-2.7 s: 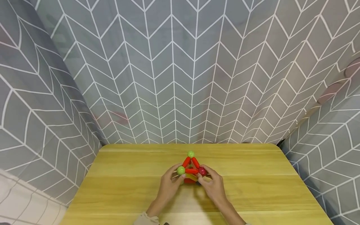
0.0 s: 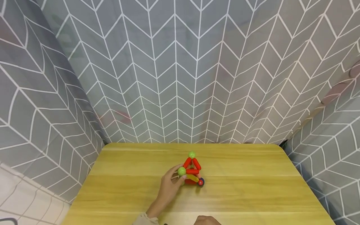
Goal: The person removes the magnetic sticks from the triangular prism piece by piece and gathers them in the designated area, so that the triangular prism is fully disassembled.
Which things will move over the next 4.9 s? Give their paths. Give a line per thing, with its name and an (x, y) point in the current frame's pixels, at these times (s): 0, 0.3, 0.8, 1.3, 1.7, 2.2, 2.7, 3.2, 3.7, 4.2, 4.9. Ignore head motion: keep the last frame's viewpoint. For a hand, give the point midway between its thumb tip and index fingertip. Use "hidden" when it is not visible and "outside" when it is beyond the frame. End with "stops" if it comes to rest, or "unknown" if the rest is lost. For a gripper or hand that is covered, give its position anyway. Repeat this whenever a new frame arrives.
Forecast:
dark red magnetic ball: hidden hidden (206, 203) (217, 174) (216, 170) (213, 174) (214, 175) stops
right hand: outside outside (202, 205) (216, 174) (215, 170) (211, 173) (212, 175) (212, 175) (210, 169) (196, 164) (195, 163)

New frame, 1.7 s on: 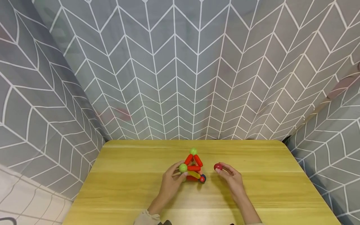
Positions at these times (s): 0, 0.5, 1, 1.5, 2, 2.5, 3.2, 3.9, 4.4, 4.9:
dark red magnetic ball: (218, 167) (215, 171) (215, 172) (214, 173) stops
right hand: (217, 167) (212, 171) (213, 172) (213, 172) (211, 166) (197, 162) (196, 160) (199, 156) stops

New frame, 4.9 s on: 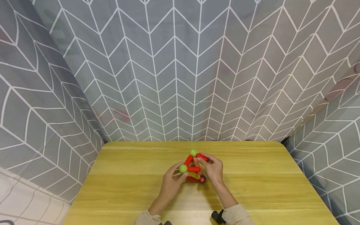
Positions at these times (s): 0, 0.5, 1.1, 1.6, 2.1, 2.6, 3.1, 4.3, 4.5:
short red magnetic stick: (202, 157) (202, 158) (206, 159) (217, 163) (224, 167) (223, 176) (216, 184) (214, 181) (213, 180)
right hand: (197, 157) (198, 157) (201, 157) (213, 161) (221, 168) (223, 176) (215, 185) (214, 181) (214, 181)

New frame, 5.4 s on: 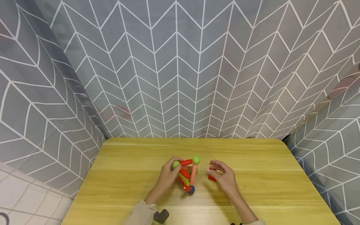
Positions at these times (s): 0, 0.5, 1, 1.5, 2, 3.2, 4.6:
light green magnetic ball: (196, 160) (197, 164) (197, 164) (197, 164) (197, 164) (200, 161) (221, 164)
right hand: (208, 167) (197, 165) (194, 165) (192, 165) (193, 165) (196, 162) (218, 163)

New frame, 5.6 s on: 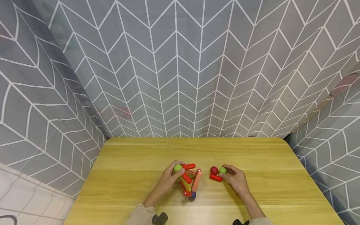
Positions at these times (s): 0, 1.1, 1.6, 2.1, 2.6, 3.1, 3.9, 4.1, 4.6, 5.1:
left hand: (183, 169) (182, 172) (181, 175) (182, 175) (182, 174) (183, 176) stops
right hand: (220, 171) (220, 169) (220, 169) (220, 169) (218, 165) (203, 169) (189, 173) (188, 174) (186, 171) (184, 172)

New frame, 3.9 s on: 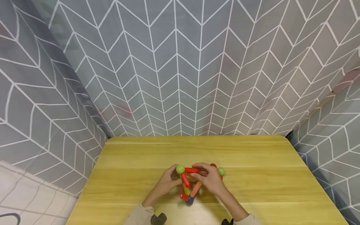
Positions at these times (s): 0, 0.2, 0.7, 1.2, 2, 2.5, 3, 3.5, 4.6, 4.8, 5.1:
short red magnetic stick: (192, 170) (192, 169) (191, 167) (192, 168) (192, 167) (191, 168) (193, 168) (195, 165) (214, 171) (213, 175) (213, 178)
right hand: (190, 172) (189, 172) (187, 169) (185, 170) (184, 169) (184, 170) (186, 169) (191, 164) (211, 171) (210, 176) (211, 179)

